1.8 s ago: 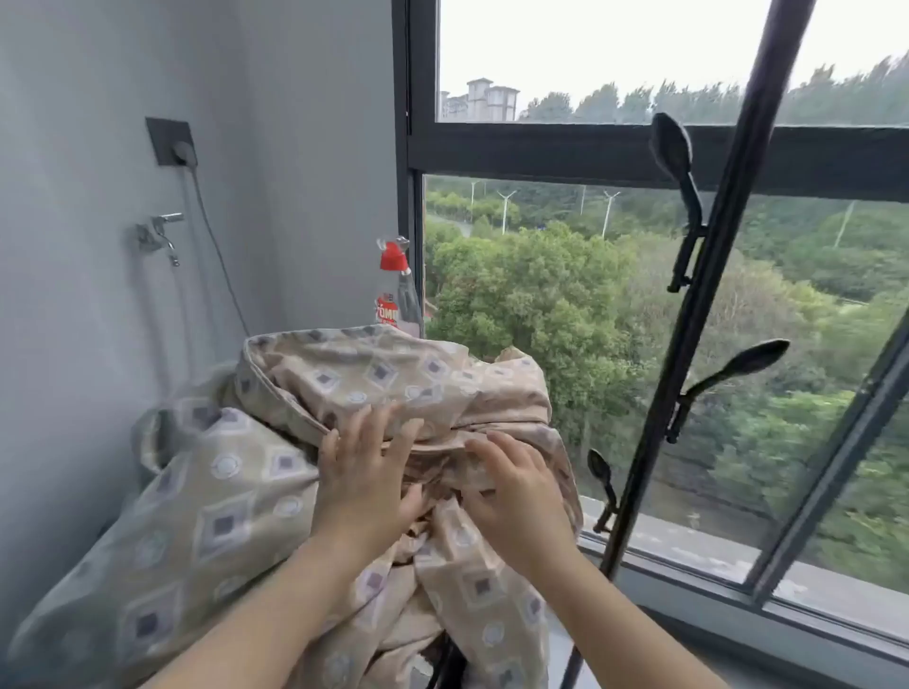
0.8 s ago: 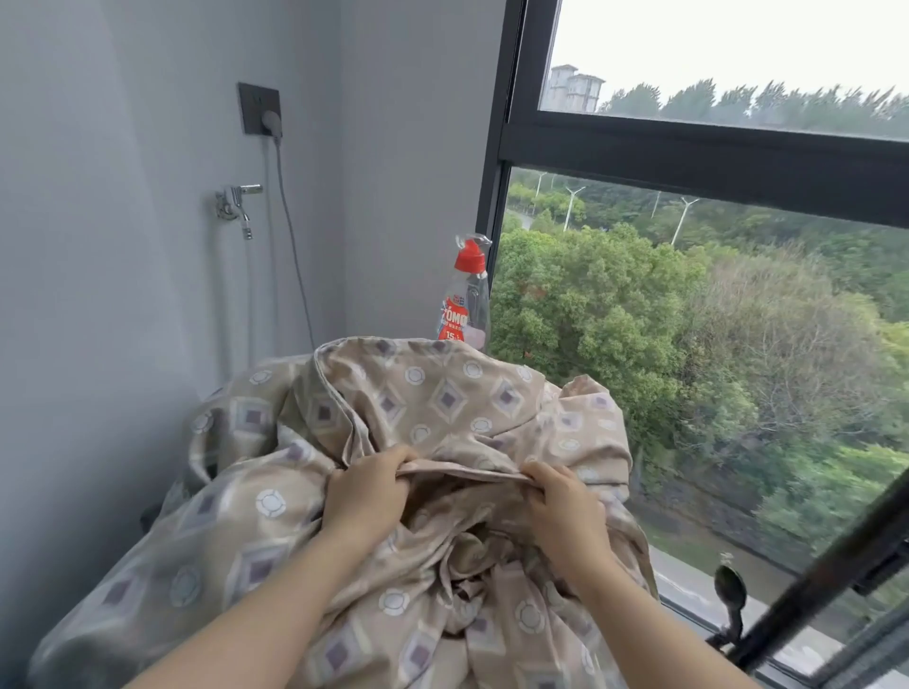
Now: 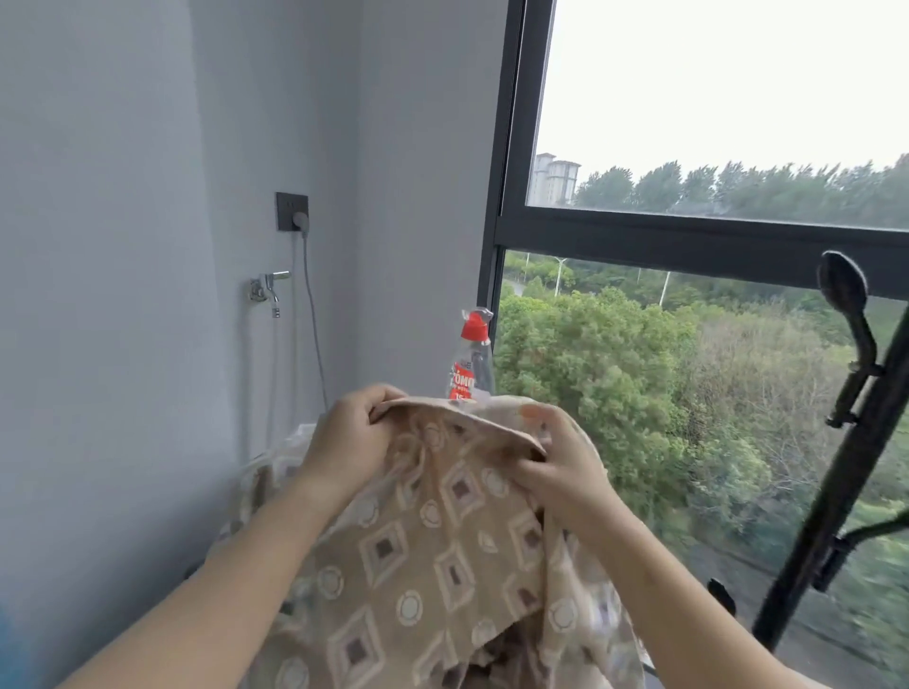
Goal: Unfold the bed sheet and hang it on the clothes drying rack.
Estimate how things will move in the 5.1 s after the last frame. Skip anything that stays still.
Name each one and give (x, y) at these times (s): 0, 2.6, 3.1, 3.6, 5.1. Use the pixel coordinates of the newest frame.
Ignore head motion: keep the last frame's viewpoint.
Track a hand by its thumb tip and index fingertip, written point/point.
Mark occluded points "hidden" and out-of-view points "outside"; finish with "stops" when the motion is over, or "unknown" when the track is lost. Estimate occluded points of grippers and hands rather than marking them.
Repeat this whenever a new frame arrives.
beige patterned bed sheet: (433, 554) (480, 465) (482, 514) (511, 476) (520, 443)
left hand: (405, 415)/(423, 413) (416, 315)/(395, 286) (467, 354)/(466, 366) (417, 286)/(435, 264) (422, 203)/(422, 199)
right hand: (494, 455)/(504, 410) (578, 360)/(562, 361) (532, 406)/(566, 367) (603, 297)/(592, 299) (667, 403)/(707, 409)

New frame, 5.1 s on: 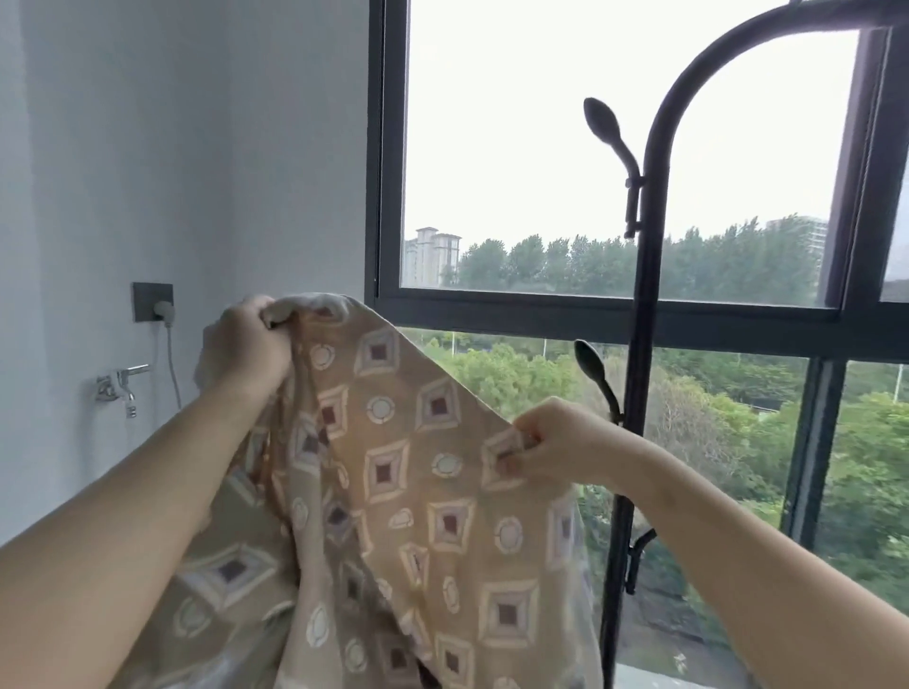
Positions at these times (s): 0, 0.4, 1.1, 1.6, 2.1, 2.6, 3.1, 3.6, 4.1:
beige patterned bed sheet: (384, 519) (418, 499) (471, 520) (454, 533) (568, 608) (652, 538) (810, 383) (796, 417) (809, 428)
left hand: (282, 311)/(283, 306) (360, 315)/(350, 326) (435, 427)/(421, 425) (434, 355)/(417, 378) (542, 366)/(541, 376) (671, 336)/(639, 356) (779, 36)/(714, 131) (740, 149)/(702, 187) (799, 230)/(710, 283)
right hand: (499, 462)/(523, 463) (545, 313)/(560, 340) (590, 338)/(581, 339) (552, 411)/(546, 413) (691, 465)/(700, 370) (747, 280)/(771, 273) outside outside outside

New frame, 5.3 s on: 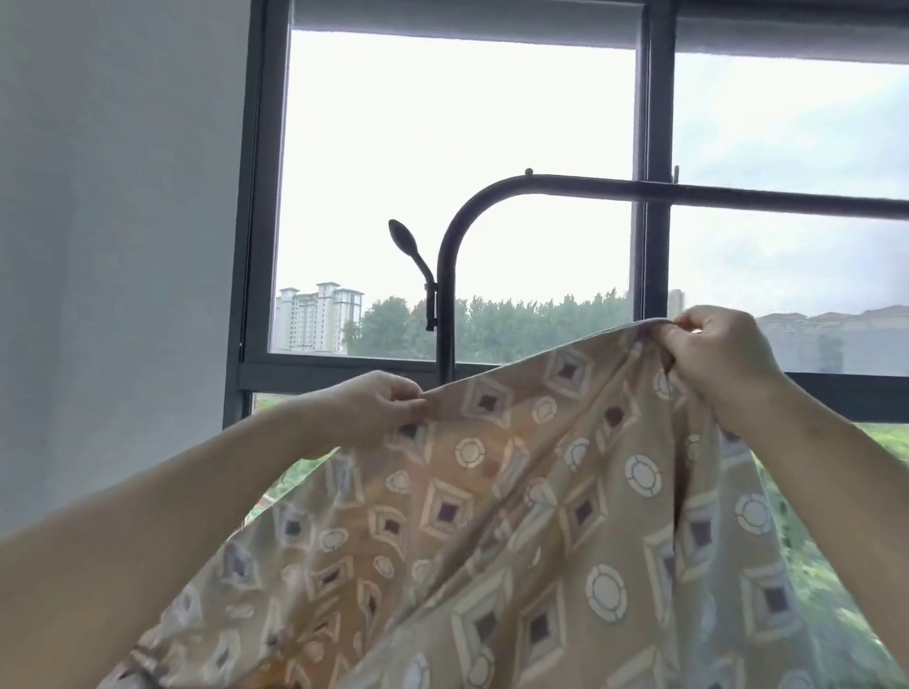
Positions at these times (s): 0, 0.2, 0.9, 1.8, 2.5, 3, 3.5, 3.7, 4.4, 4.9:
beige patterned bed sheet: (511, 547) (478, 537) (505, 524) (622, 663) (684, 542) (760, 393) (758, 525) (734, 516) (765, 549) (714, 499)
left hand: (448, 408)/(430, 432) (441, 312)/(430, 346) (488, 387)/(480, 405) (531, 565)/(531, 572) (616, 317)/(630, 344) (645, 165)/(623, 188) (642, 341)/(628, 364) (650, 287)/(625, 317) (699, 414)/(695, 400) (651, 301)/(614, 312)
right hand: (654, 322)/(654, 340) (562, 353)/(568, 319) (615, 311)/(611, 330) (641, 435)/(639, 428) (734, 328)/(737, 328) (890, 125)/(878, 135) (750, 324)/(770, 330) (770, 313)/(785, 313) (734, 342)/(741, 338) (775, 309)/(794, 300)

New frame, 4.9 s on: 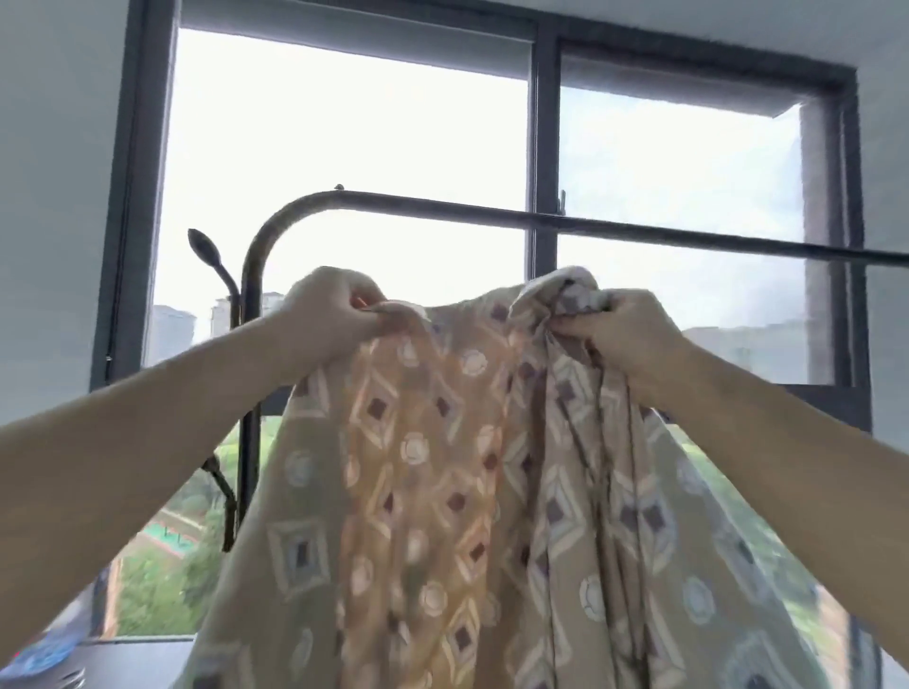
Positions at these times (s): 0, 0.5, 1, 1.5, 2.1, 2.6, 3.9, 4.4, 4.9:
beige patterned bed sheet: (476, 504) (423, 558) (485, 517) (463, 497) (496, 561) (505, 569) (406, 560) (448, 515) (485, 527)
left hand: (423, 316)/(395, 327) (465, 376)/(463, 366) (412, 400)/(400, 400) (415, 327)/(390, 338) (504, 445)/(485, 403) (533, 437)/(524, 441) (424, 417)/(421, 408) (424, 340)/(416, 334) (456, 371)/(448, 366)
right hand: (543, 325)/(554, 317) (451, 413)/(451, 342) (540, 328)/(541, 328) (573, 324)/(572, 333) (524, 341)/(520, 348) (489, 308)/(488, 299) (426, 436)/(418, 436) (491, 326)/(502, 330) (478, 334)/(502, 302)

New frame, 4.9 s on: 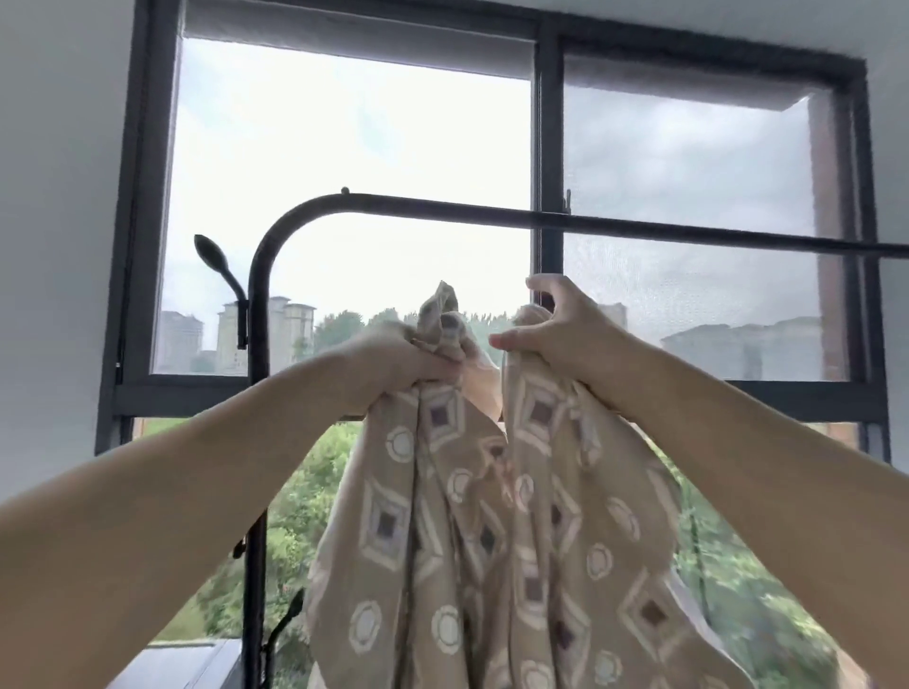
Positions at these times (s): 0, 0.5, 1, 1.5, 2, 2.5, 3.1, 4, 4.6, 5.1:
beige patterned bed sheet: (497, 533) (428, 512) (451, 531) (450, 507) (412, 502) (457, 493) (493, 520) (443, 513) (419, 516) (397, 481)
left hand: (465, 373)/(456, 369) (411, 393)/(391, 388) (428, 349)/(427, 353) (403, 319)/(389, 342) (352, 381)/(320, 371) (333, 321)/(351, 326) (496, 379)/(487, 379) (415, 331)/(412, 328) (435, 327)/(437, 331) (376, 291)/(386, 297)
right hand: (487, 336)/(511, 303) (493, 385)/(508, 381) (438, 407)/(435, 365) (465, 348)/(475, 363) (525, 326)/(524, 344) (536, 308)/(542, 333) (477, 294)/(484, 328) (495, 379)/(495, 397) (454, 366)/(464, 387) (494, 380)/(488, 391)

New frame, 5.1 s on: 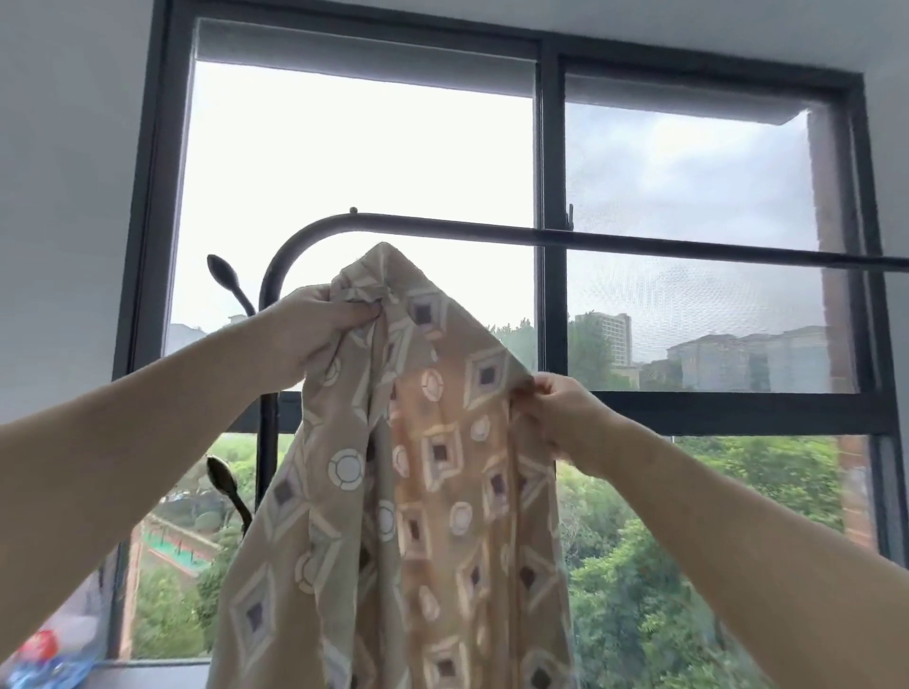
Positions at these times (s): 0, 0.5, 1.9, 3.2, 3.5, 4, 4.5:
beige patterned bed sheet: (405, 497) (441, 517) (567, 471) (558, 471) (557, 486) (579, 510) (515, 502)
left hand: (384, 309)/(394, 315) (458, 359)/(465, 359) (470, 262)/(474, 251) (526, 296)/(531, 285) (507, 348)/(504, 331) (577, 391)/(577, 377) (505, 313)/(498, 306)
right hand: (501, 396)/(495, 407) (470, 342)/(470, 339) (615, 231)/(627, 252) (651, 351)/(661, 370) (625, 320)/(656, 356) (557, 323)/(569, 337) (605, 511)/(608, 511)

